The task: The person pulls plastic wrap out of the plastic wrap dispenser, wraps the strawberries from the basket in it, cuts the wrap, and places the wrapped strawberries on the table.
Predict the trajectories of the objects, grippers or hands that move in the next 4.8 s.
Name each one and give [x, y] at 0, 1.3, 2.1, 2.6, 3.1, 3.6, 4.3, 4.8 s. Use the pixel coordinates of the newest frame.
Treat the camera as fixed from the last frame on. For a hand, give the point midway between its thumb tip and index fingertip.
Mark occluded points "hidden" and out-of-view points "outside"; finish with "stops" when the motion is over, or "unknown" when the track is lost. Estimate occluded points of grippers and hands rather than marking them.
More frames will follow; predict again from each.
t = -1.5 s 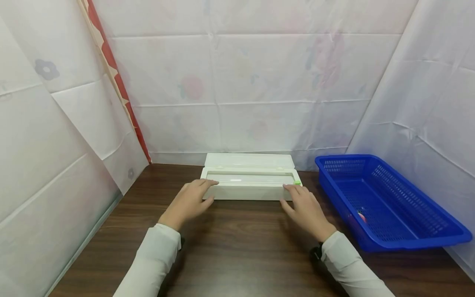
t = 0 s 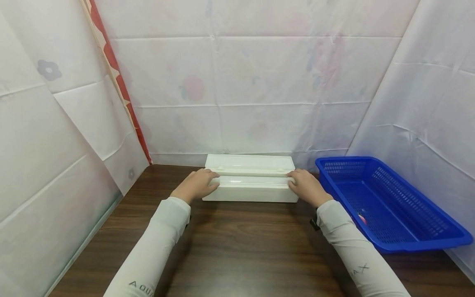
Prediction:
left hand: [213, 181] [213, 182] [211, 181] [213, 180] [213, 178] [213, 176] [212, 173] [212, 171]

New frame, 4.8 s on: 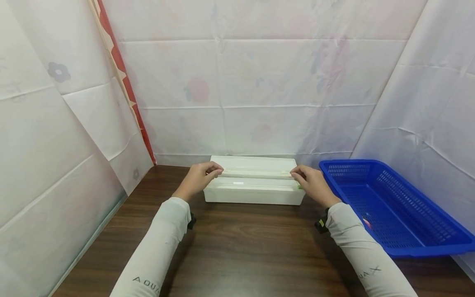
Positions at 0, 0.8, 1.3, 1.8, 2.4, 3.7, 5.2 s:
clear plastic wrap sheet: [256, 177] [257, 174] [257, 172] [257, 171] [258, 168] [258, 165] [259, 160]
left hand: [215, 172] [214, 168] [214, 165] [213, 162] [213, 159] [211, 153] [209, 143]
right hand: [286, 174] [289, 170] [290, 168] [292, 165] [294, 162] [298, 157] [302, 147]

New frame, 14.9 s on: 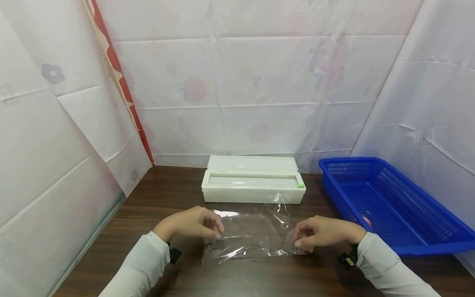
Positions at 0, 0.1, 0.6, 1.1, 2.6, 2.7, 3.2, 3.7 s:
left hand: [213, 237] [213, 238] [214, 231] [220, 214] [215, 212] [216, 211] [217, 205] [218, 204]
right hand: [292, 246] [292, 247] [288, 240] [268, 217] [274, 218] [274, 218] [277, 211] [284, 196]

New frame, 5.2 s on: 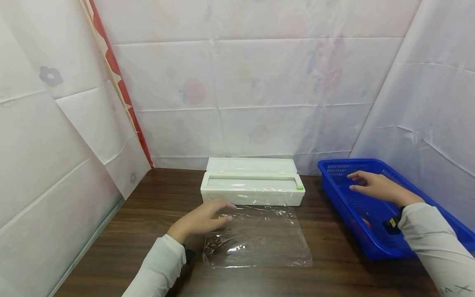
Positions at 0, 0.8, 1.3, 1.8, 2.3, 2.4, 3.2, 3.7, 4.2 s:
red strawberry: [367, 223] [367, 223] [367, 223] [370, 227] [372, 224] [371, 221] [371, 202] [365, 195] [358, 193]
left hand: [227, 215] [231, 220] [234, 226] [236, 228] [234, 227] [234, 227] [226, 222] [221, 219] [218, 218]
right hand: [343, 183] [349, 214] [352, 218] [353, 221] [356, 217] [356, 214] [360, 194] [355, 186] [346, 187]

